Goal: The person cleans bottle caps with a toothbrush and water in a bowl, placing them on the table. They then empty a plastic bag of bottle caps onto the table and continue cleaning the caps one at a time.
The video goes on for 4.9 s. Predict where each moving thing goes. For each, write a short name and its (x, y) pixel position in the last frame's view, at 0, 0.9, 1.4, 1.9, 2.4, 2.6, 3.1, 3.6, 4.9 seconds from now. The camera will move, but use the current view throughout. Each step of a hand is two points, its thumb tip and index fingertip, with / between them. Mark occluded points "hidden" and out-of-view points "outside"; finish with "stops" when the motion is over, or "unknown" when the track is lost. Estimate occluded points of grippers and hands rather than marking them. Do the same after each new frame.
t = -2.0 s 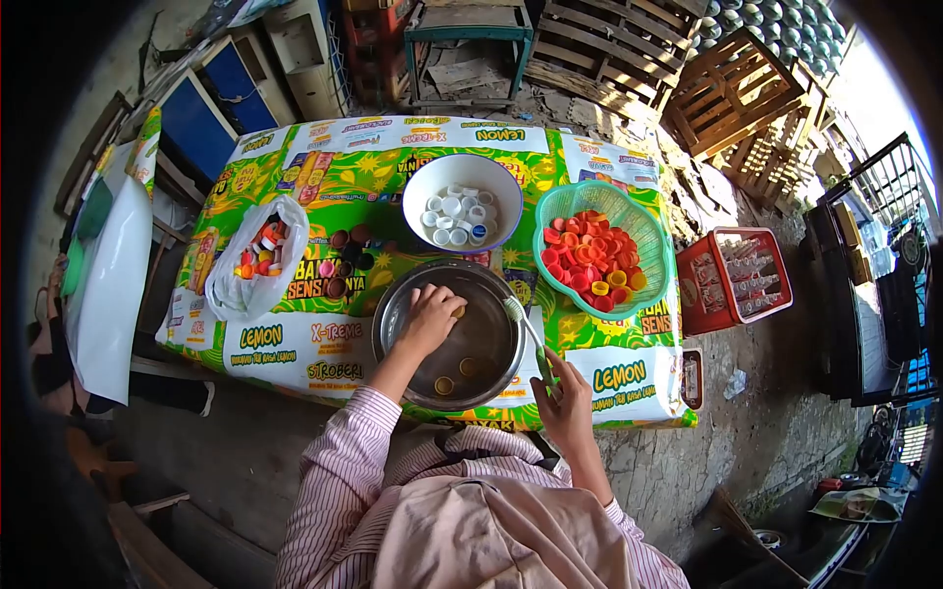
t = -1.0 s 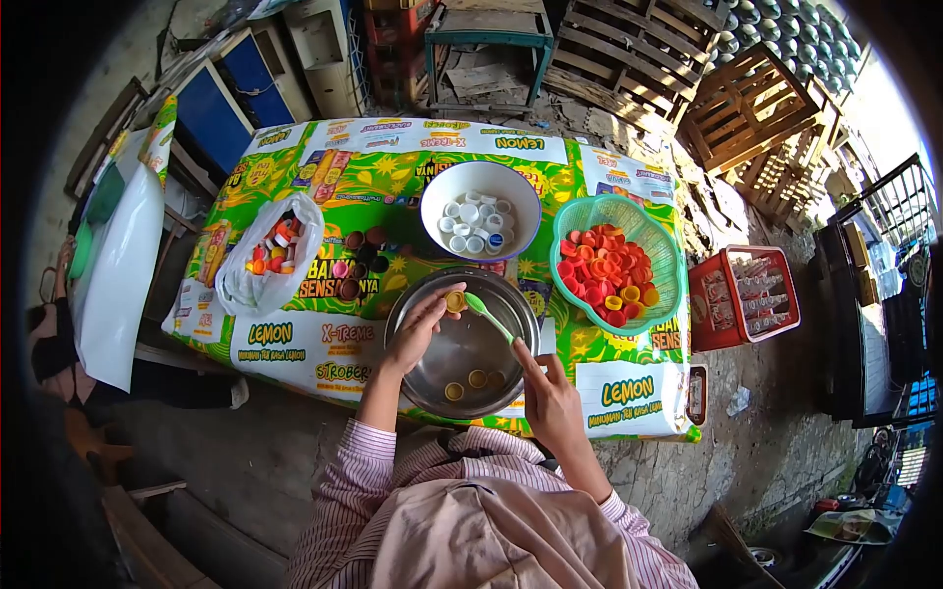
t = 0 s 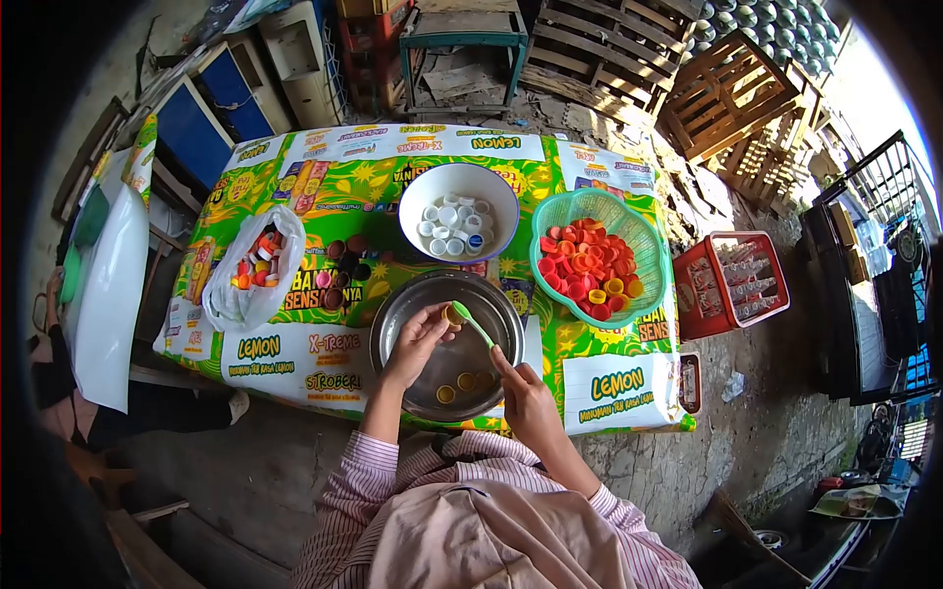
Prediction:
green toothbrush: (480, 331) (474, 344) (483, 338) (510, 338) (515, 334) (516, 332) (516, 347) (514, 347) (553, 352)
yellow bottle cap: (452, 314) (447, 321) (448, 323) (445, 324) (446, 321) (455, 325) (457, 341) (440, 321) (554, 234)
left hand: (443, 322)/(451, 305) (436, 328)/(448, 312) (437, 328)/(447, 310) (439, 337)/(442, 318) (432, 325)/(448, 305) (438, 331)/(455, 304) (450, 350)/(453, 327) (445, 335)/(434, 317) (443, 393)/(439, 377)
right hand: (506, 388)/(497, 349) (509, 397)/(491, 363) (514, 393)/(500, 358) (536, 393)/(525, 360) (543, 398)/(537, 363) (546, 403)/(542, 365) (543, 400)/(537, 369) (536, 403)/(538, 372) (550, 398)/(559, 376)

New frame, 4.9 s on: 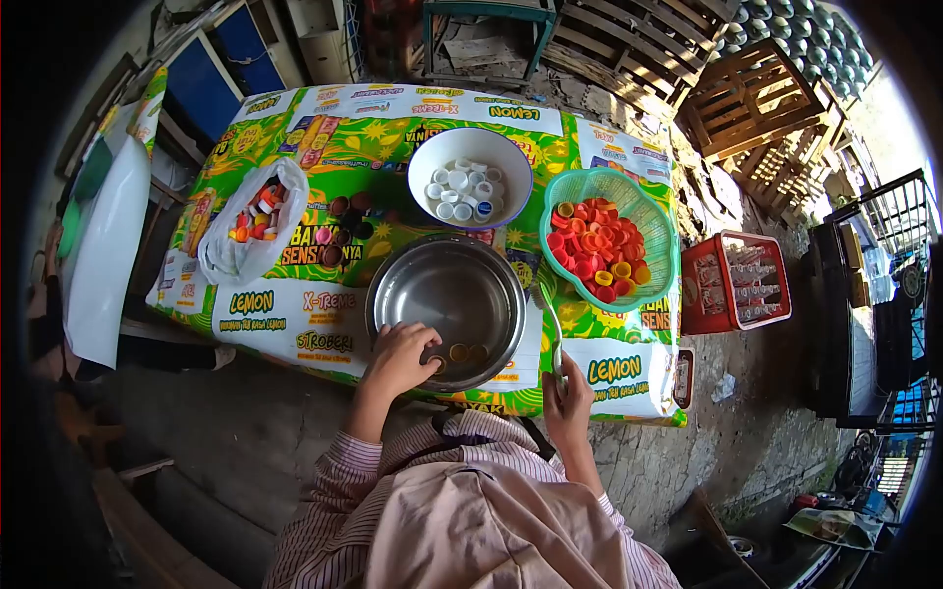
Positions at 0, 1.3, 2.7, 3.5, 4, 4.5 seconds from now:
green toothbrush: (556, 330) (546, 338) (526, 331) (493, 321) (474, 331) (478, 332)
yellow bottle cap: (436, 362) (452, 303) (446, 296) (459, 301) (447, 306) (448, 311)
left hand: (437, 361)/(435, 345) (450, 315)/(452, 293) (445, 306)/(450, 252) (454, 312)/(440, 262) (443, 316)/(432, 275) (441, 316)/(437, 278)
right hand: (547, 377)/(559, 355) (540, 386)/(555, 360) (524, 378)/(537, 357) (516, 371)/(516, 337) (505, 379)/(499, 345) (512, 381)/(503, 346)

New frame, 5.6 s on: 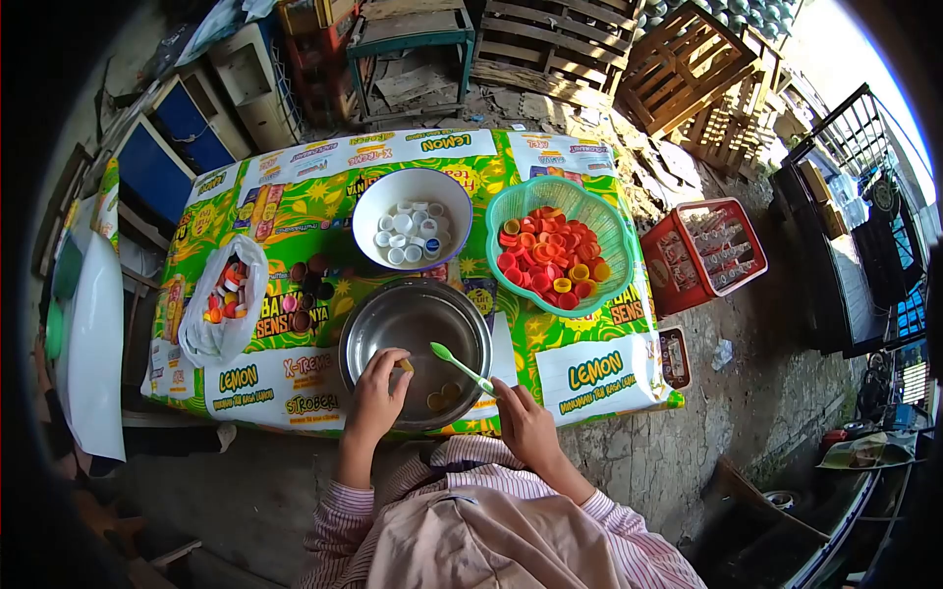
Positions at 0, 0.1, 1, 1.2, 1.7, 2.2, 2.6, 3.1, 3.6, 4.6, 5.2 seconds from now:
green toothbrush: (466, 370) (465, 373) (541, 201) (525, 219) (509, 350) (645, 290) (636, 297) (601, 342) (448, 373) stops
yellow bottle cap: (404, 365) (403, 369) (535, 236) hidden hidden hidden hidden hidden hidden hidden hidden
yellow bottle cap: (436, 401) (436, 401) hidden hidden (438, 391) (429, 391) (423, 384) (418, 359) stops
left hand: (406, 377)/(405, 359) (406, 377)/(404, 360) (430, 401)/(419, 374) (436, 402)/(426, 380) (446, 398)/(440, 383) (437, 398)/(440, 390) (416, 385)/(416, 368) (410, 369)/(414, 350) (410, 363)/(413, 341) stops
right hand: (500, 408)/(497, 381) (501, 404)/(498, 377) (528, 245)/(545, 235) (515, 271)/(538, 233) (502, 390)/(508, 369) (595, 294)/(610, 304) (589, 298)/(598, 295) (583, 343)/(582, 352) (492, 408)/(476, 375) (483, 404)/(470, 373) (480, 406)/(467, 372)

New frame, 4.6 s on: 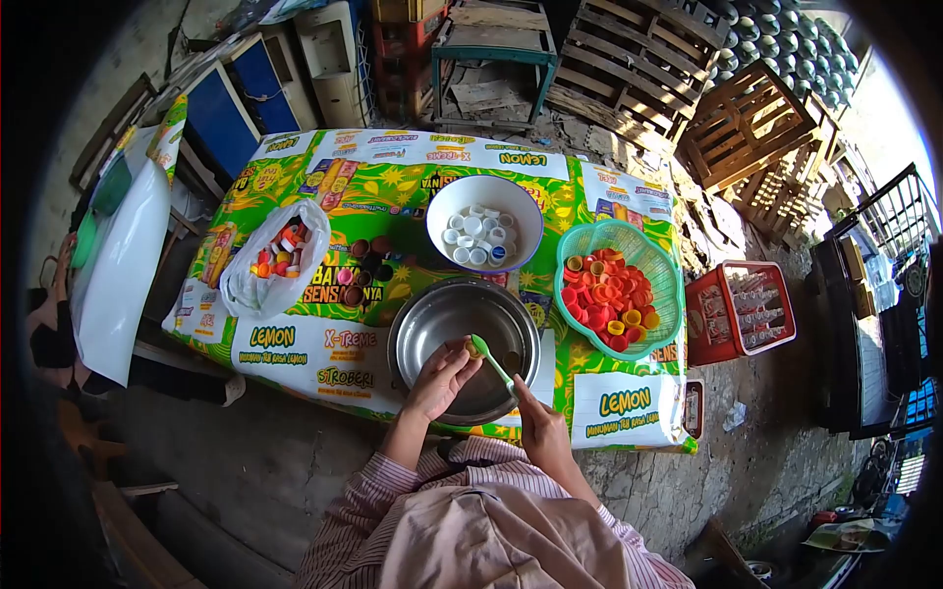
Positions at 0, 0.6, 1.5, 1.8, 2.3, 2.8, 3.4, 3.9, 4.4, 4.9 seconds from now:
green toothbrush: (498, 368) (500, 367) (515, 346) (512, 347) (608, 241) (562, 339) (614, 395) (581, 375) (580, 378) (573, 375)
yellow bottle cap: (471, 348) (473, 349) (486, 384) (500, 382) hidden hidden hidden hidden hidden hidden
yellow bottle cap: (511, 361) (511, 361) (511, 361) (511, 361) (511, 361) (511, 361) (483, 353) (465, 348) (464, 349) (448, 354)
left hand: (461, 352)/(470, 339) (459, 353)/(471, 340) (491, 391)/(482, 341) (507, 398)/(495, 341) (477, 396)/(472, 360) (481, 373)/(481, 348) (487, 357)/(497, 327) (466, 360)/(468, 318) (465, 361)/(472, 339) (452, 363)/(456, 328)
right hand: (523, 410)/(519, 378) (521, 411)/(518, 376) (499, 392)/(506, 388) (509, 393)/(511, 383) (609, 275)/(616, 273) (554, 364)/(562, 357) (595, 414)/(601, 406) (568, 396)/(574, 387) (567, 398)/(572, 389) (559, 396)/(565, 387)

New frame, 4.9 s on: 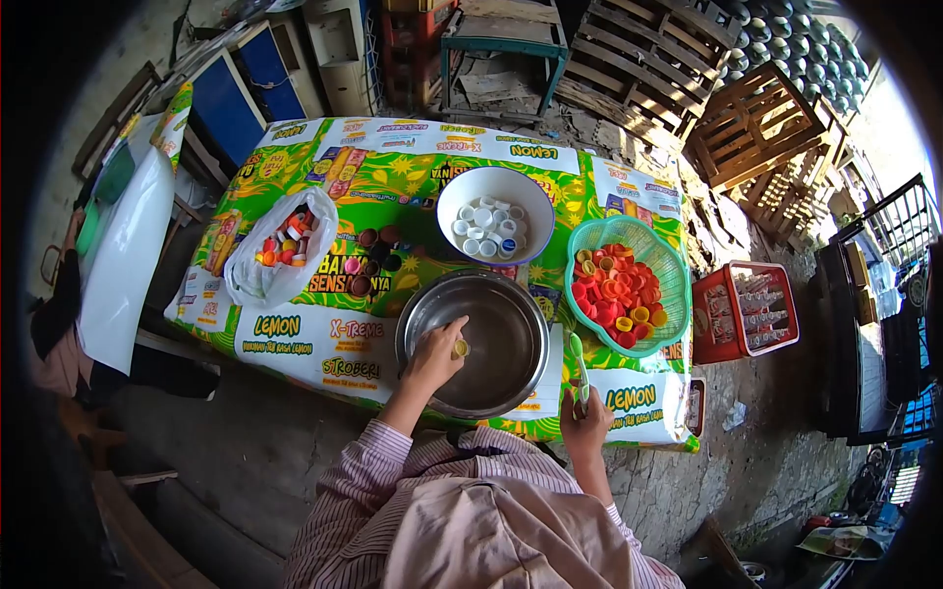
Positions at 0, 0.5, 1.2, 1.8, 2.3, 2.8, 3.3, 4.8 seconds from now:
green toothbrush: (582, 371) (540, 357) (493, 365) (511, 362) (505, 366) (509, 363) (511, 369) (610, 392)
yellow bottle cap: (460, 348) (457, 351) (474, 343) (483, 344) (477, 351) (478, 356) (477, 362) (597, 281)
left hand: (460, 355)/(466, 320) (452, 357)/(451, 346) (478, 354)/(441, 300) (489, 354)/(454, 303) (486, 363)/(451, 304) (484, 367)/(440, 306) (479, 371)/(437, 304) (595, 283)/(596, 270)
right hand: (568, 392)/(574, 383) (536, 399)/(548, 374) (518, 405)/(510, 374) (539, 407)/(533, 373) (531, 409)/(524, 377) (531, 413)/(526, 380) (533, 415)/(527, 382) (601, 424)/(611, 408)

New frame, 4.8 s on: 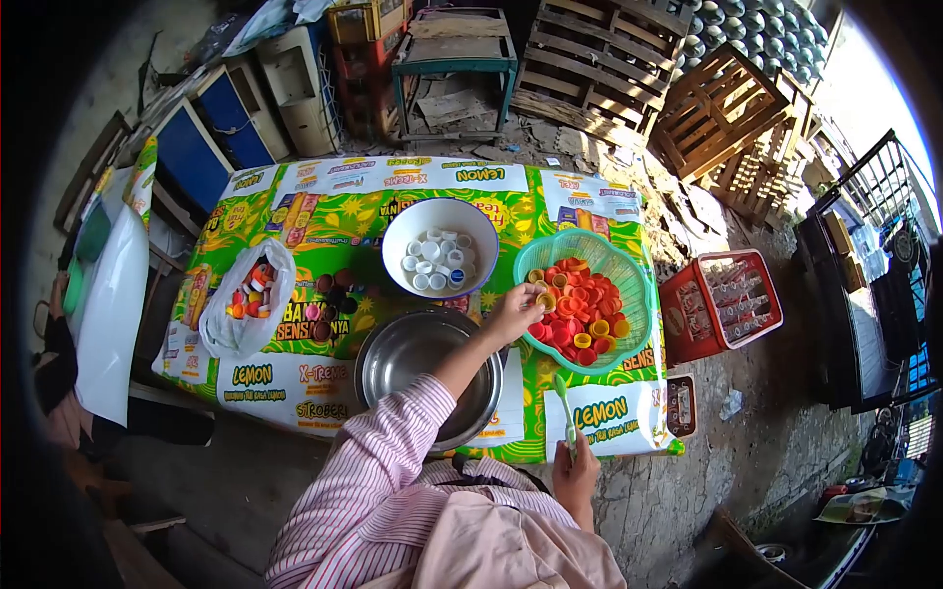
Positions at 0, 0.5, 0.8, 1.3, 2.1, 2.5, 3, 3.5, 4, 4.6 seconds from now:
green toothbrush: (569, 414) (537, 400) (450, 348) (259, 260) (260, 245) (253, 232) (250, 214) (244, 260) (233, 252) (321, 274)
white plastic bag of caps: (248, 299) (248, 299) (248, 299) (243, 310) (247, 294) (264, 307) (264, 298) (258, 295) (267, 299) (267, 299)
brown bottle cap: hidden hidden hidden hidden hidden hidden hidden hidden (235, 292) (244, 339)
left hand: (543, 304)/(544, 291) (422, 325)/(414, 304) (262, 334)/(250, 324) (265, 368)/(253, 348) (229, 329)/(196, 276) (223, 312)/(213, 291) (221, 281)/(230, 283) (222, 282)/(208, 267) (249, 301)/(238, 288) (267, 357)/(248, 336)
right hand: (562, 446)/(570, 429) (532, 432)/(544, 432) (439, 387)/(449, 380) (261, 304)/(266, 285) (280, 284)/(274, 254) (259, 266)/(267, 248) (254, 246)/(265, 237) (264, 282)/(261, 268) (241, 279)/(252, 261) (319, 320)/(324, 304)

